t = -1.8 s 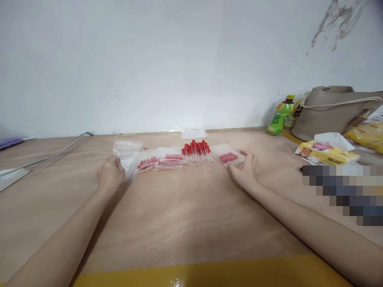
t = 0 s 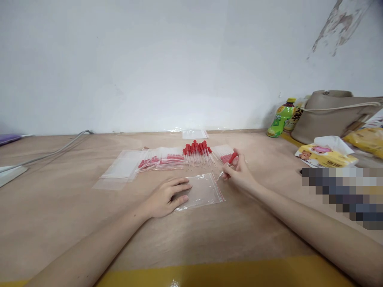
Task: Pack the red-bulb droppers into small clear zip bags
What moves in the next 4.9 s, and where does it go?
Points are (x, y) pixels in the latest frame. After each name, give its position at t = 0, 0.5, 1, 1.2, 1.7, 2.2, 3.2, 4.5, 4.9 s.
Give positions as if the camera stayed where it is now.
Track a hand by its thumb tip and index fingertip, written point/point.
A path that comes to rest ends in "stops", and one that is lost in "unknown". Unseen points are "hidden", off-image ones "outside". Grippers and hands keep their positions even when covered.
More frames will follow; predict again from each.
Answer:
red-bulb dropper: (228, 166) (230, 168) (214, 182) (208, 186) (206, 191) (203, 192) stops
red-bulb dropper: hidden hidden hidden hidden hidden hidden hidden (220, 151) (223, 168)
left hand: (187, 198)/(194, 186) (188, 202)/(194, 186) (189, 202)/(193, 178) (190, 201)/(193, 179) (191, 201)/(195, 179) (192, 203)/(195, 179) (189, 198)/(193, 179) (189, 201)/(196, 187) (189, 201)/(197, 186)
right hand: (223, 166)/(234, 149) (227, 165)/(235, 157) (222, 185)/(217, 181) (218, 185)/(212, 184) (217, 191)/(214, 189) (215, 193)/(212, 192) (219, 168)/(219, 174) (217, 149)/(221, 145) (221, 167)/(229, 158)

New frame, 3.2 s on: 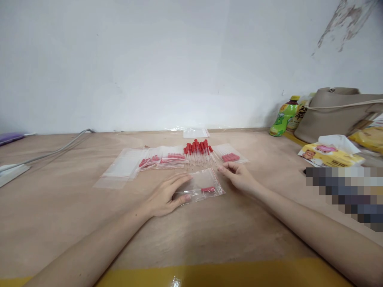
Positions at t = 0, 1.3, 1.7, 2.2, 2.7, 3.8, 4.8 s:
red-bulb dropper: hidden (221, 150) (224, 167) (218, 175) (203, 188) (200, 189) (200, 189)
left hand: (189, 197)/(194, 178) (190, 200)/(196, 186) (190, 200)/(197, 185) (190, 199)/(196, 180) (190, 199)/(196, 180) (190, 200)/(192, 186) (190, 199)/(195, 178)
right hand: (220, 167)/(220, 173) (219, 148)/(222, 144) (222, 167)/(231, 157) (223, 171)/(227, 168) (215, 185)/(214, 187) unknown

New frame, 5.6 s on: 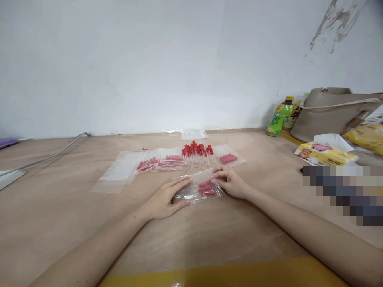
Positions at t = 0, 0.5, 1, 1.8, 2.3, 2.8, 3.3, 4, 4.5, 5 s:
red-bulb dropper: hidden hidden (213, 152) (228, 158) (215, 177) (200, 183) stops
red-bulb dropper: hidden hidden hidden hidden hidden hidden hidden (217, 152) (227, 164) (214, 175)
right hand: (212, 180)/(211, 183) (212, 150)/(213, 148) (209, 147)/(211, 147) (232, 145)/(234, 146) (222, 175)/(223, 174) (209, 177)/(212, 179) (219, 164)/(218, 165) (212, 148)/(216, 149) (223, 163)/(231, 153) (218, 177)/(216, 173)

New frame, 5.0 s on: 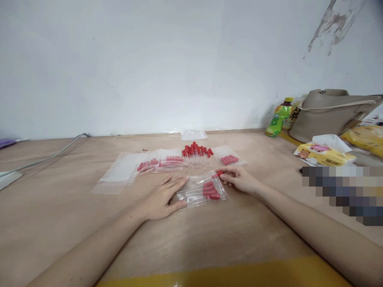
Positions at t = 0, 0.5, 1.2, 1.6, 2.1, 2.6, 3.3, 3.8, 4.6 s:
small clear zip bag: (202, 189) (201, 188) (202, 188) (203, 188) (222, 156) (226, 156) (232, 156) stops
small clear zip bag: hidden hidden hidden (124, 167) (124, 167) (124, 167) (124, 162) (146, 175) (208, 211)
red-bulb dropper: (214, 175) (201, 182) (199, 182) (199, 182) hidden hidden hidden hidden hidden
red-bulb dropper: hidden hidden hidden hidden hidden hidden (212, 158) (215, 147) (222, 168)
left hand: (186, 204)/(190, 177) (187, 203)/(191, 178) (187, 203)/(192, 181) (187, 203)/(193, 183) (186, 202)/(192, 179) (185, 199)/(190, 181) (132, 170)/(127, 173) unknown
right hand: (219, 177)/(217, 174) (212, 178)/(213, 177) (215, 180)/(208, 184) (216, 171)/(215, 173) (234, 149)/(232, 152) unknown

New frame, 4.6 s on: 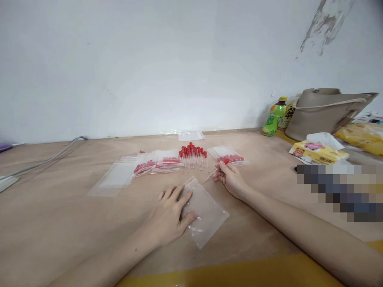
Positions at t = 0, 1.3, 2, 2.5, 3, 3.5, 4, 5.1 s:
small clear zip bag: (203, 211) hidden (188, 199) (189, 199) (189, 197) (190, 195) (192, 197) (195, 189)
red-bulb dropper: (218, 168) (220, 171) (217, 174) (215, 177) (205, 195) (205, 191) (199, 200) (199, 196)
right hand: (219, 160)/(218, 165) (221, 165)/(224, 163) (218, 168)/(221, 165) (218, 172)/(218, 169) (210, 199)/(207, 197) (211, 194)/(211, 189) (207, 201)/(206, 200) (212, 181)/(215, 183)

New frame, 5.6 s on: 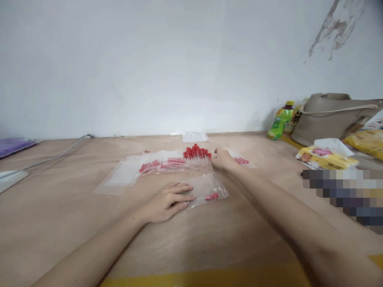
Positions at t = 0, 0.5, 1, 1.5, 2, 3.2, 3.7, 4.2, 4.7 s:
red-bulb dropper: (215, 157) (226, 154) (223, 175) (212, 189) (202, 194) stops
red-bulb dropper: hidden hidden hidden (208, 158) (208, 158) (229, 163) (215, 180) (208, 189) (201, 191)
left hand: (186, 204)/(196, 198) (186, 204)/(197, 193) stops
right hand: (212, 159)/(213, 155) (223, 155)/(228, 142) (226, 170)/(232, 167) (222, 189)/(225, 187) (218, 189)/(214, 190) (226, 160)/(232, 149) (222, 176)/(225, 173) (219, 186)/(220, 184) (217, 170)/(217, 170)

